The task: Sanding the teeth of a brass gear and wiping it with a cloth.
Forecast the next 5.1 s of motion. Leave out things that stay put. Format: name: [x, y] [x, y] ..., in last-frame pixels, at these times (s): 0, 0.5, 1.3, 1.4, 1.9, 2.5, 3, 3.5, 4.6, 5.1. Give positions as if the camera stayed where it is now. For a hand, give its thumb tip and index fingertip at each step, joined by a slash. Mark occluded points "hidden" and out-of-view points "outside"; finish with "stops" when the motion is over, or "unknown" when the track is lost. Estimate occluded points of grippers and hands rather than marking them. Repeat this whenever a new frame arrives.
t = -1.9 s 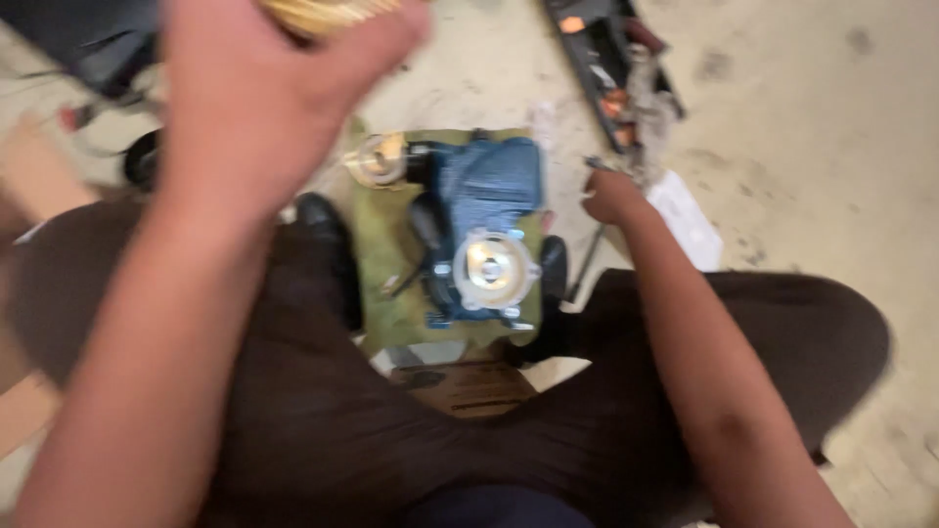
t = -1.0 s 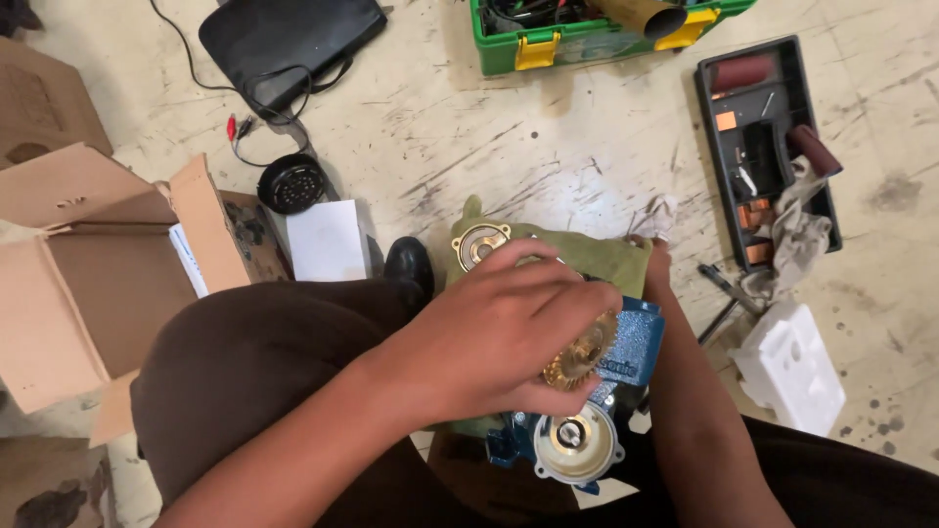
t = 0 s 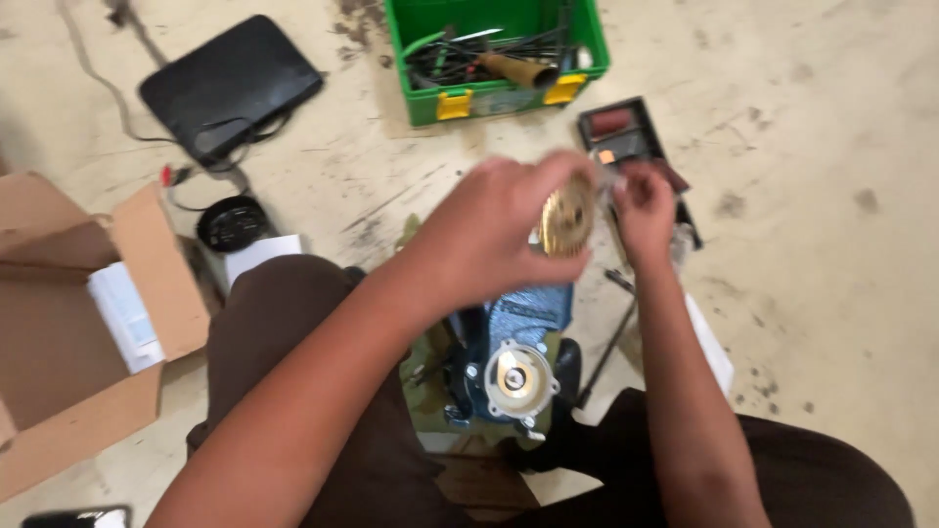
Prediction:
toothed brass gear: [566, 217] [583, 263] [606, 324] [607, 328] [606, 290] [618, 341] [628, 298] [637, 322] [618, 334] [638, 310]
stained white wiping cloth: [610, 182] [688, 263] [662, 287] [662, 292] [664, 292] [650, 316] [775, 311] [863, 358] [689, 357] [681, 334]
left hand: [583, 257]/[593, 192] [657, 281]/[634, 238] [622, 357]/[611, 306] [617, 355]/[612, 306] [628, 341]/[608, 278] [630, 366]/[644, 287] [644, 333]/[667, 269] [652, 363]/[682, 302] [622, 378]/[670, 315] [676, 361]/[677, 283]
right hand: [619, 189]/[626, 172] [738, 316]/[740, 272] [634, 313]/[645, 303] [643, 313]/[650, 297] [642, 305]/[650, 300] [645, 302]/[654, 294] [787, 303]/[778, 270] [847, 342]/[835, 308] [659, 343]/[683, 318] [657, 324]/[686, 295]

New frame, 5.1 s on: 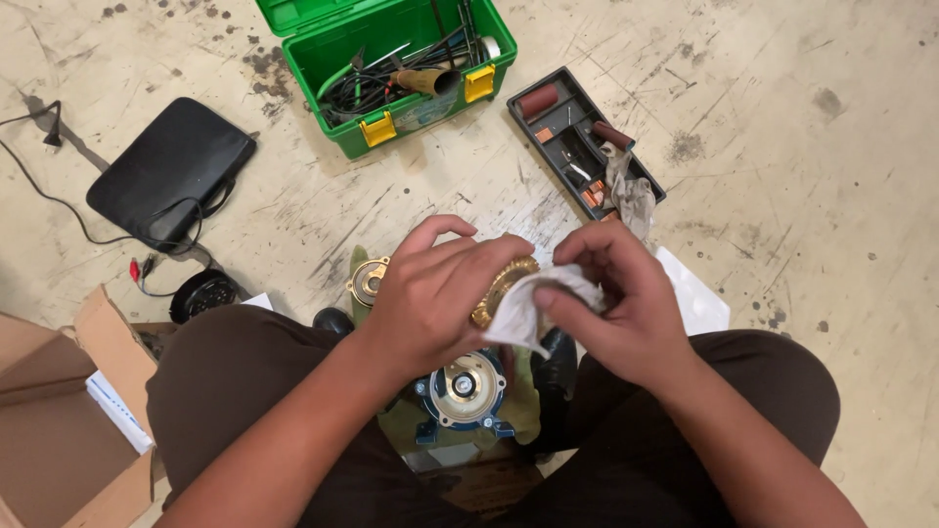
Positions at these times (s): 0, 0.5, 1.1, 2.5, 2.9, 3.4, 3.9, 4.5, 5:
toothed brass gear: [503, 290] [516, 323] [507, 296] [510, 280] [512, 347] [508, 289] [504, 313] [471, 291] [478, 296]
stained white wiping cloth: [534, 305] [561, 300] [559, 299] [537, 302] [560, 317] [577, 263] [555, 277] [524, 340] [570, 260]
left hand: [556, 330]/[529, 255] [549, 344]/[551, 278] [535, 330]/[540, 263] [526, 303]/[526, 257] [515, 387]/[546, 322] [520, 327]/[524, 259] [510, 350]/[525, 278] [497, 311]/[498, 255] [501, 330]/[495, 261]
right hand: [539, 297]/[559, 261] [538, 298]/[566, 263] [537, 292]/[560, 245] [522, 303]/[556, 238] [547, 315]/[557, 239] [577, 254]/[571, 215] [536, 286]/[535, 231] [516, 343]/[517, 319] [620, 224]/[584, 200]

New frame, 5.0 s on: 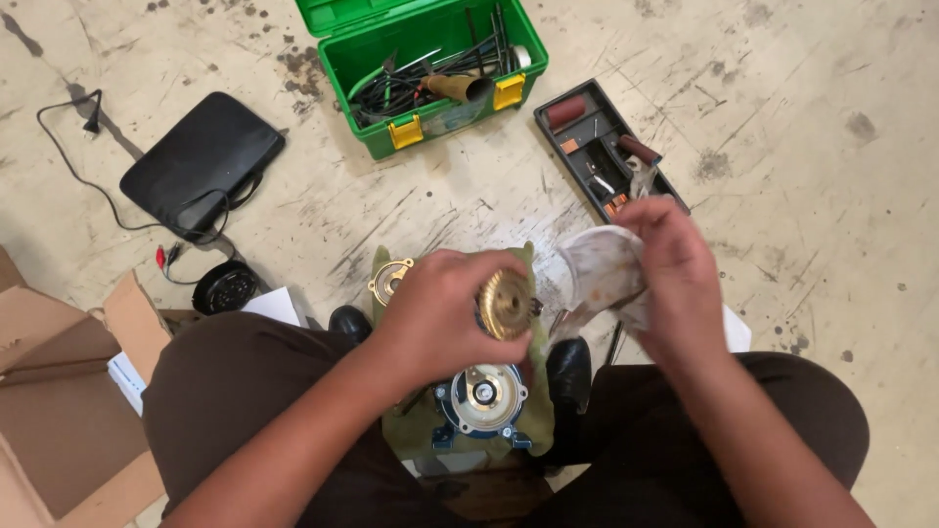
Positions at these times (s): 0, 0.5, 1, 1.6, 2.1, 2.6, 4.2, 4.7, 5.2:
toothed brass gear: [506, 305] [509, 294] [549, 294] [541, 289] [531, 284] [393, 187] [313, 485] [348, 471] hidden
stained white wiping cloth: [603, 274] [574, 329] [588, 357] [587, 339] [579, 330] [543, 281] hidden hidden hidden
left hand: [528, 341]/[525, 271] [537, 309]/[553, 295] [532, 271]/[542, 276] [527, 297]/[514, 272] [519, 277]/[507, 260] [367, 196]/[359, 182] [304, 496]/[308, 499] [348, 467]/[343, 478] [310, 506]/[314, 495]
right hand: [659, 240]/[619, 214] [541, 338]/[554, 272] [561, 298]/[570, 313] [558, 290]/[569, 303] [553, 290]/[557, 291] [537, 301]/[537, 272] unknown

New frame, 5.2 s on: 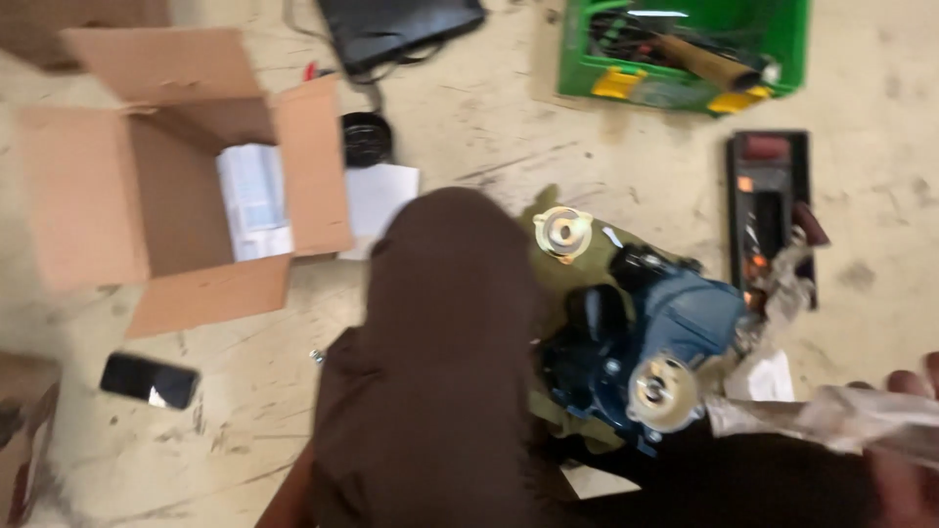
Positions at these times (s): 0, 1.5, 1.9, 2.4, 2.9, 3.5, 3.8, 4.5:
stained white wiping cloth: hidden [852, 391] [847, 382] [873, 369] [560, 245] hidden hidden hidden
round brass pump cover with three bolt ears: [563, 232] [563, 234] [576, 228] [632, 134] [569, 83] [749, 257] [787, 297] [786, 241]
left hand: [358, 385]/[357, 376] [548, 266]/[564, 215] [564, 266]/[571, 209] [626, 203]/[632, 73] [580, 152]/outside [695, 325]/[859, 160] [761, 376]/[858, 240] [778, 159]/[794, 189]

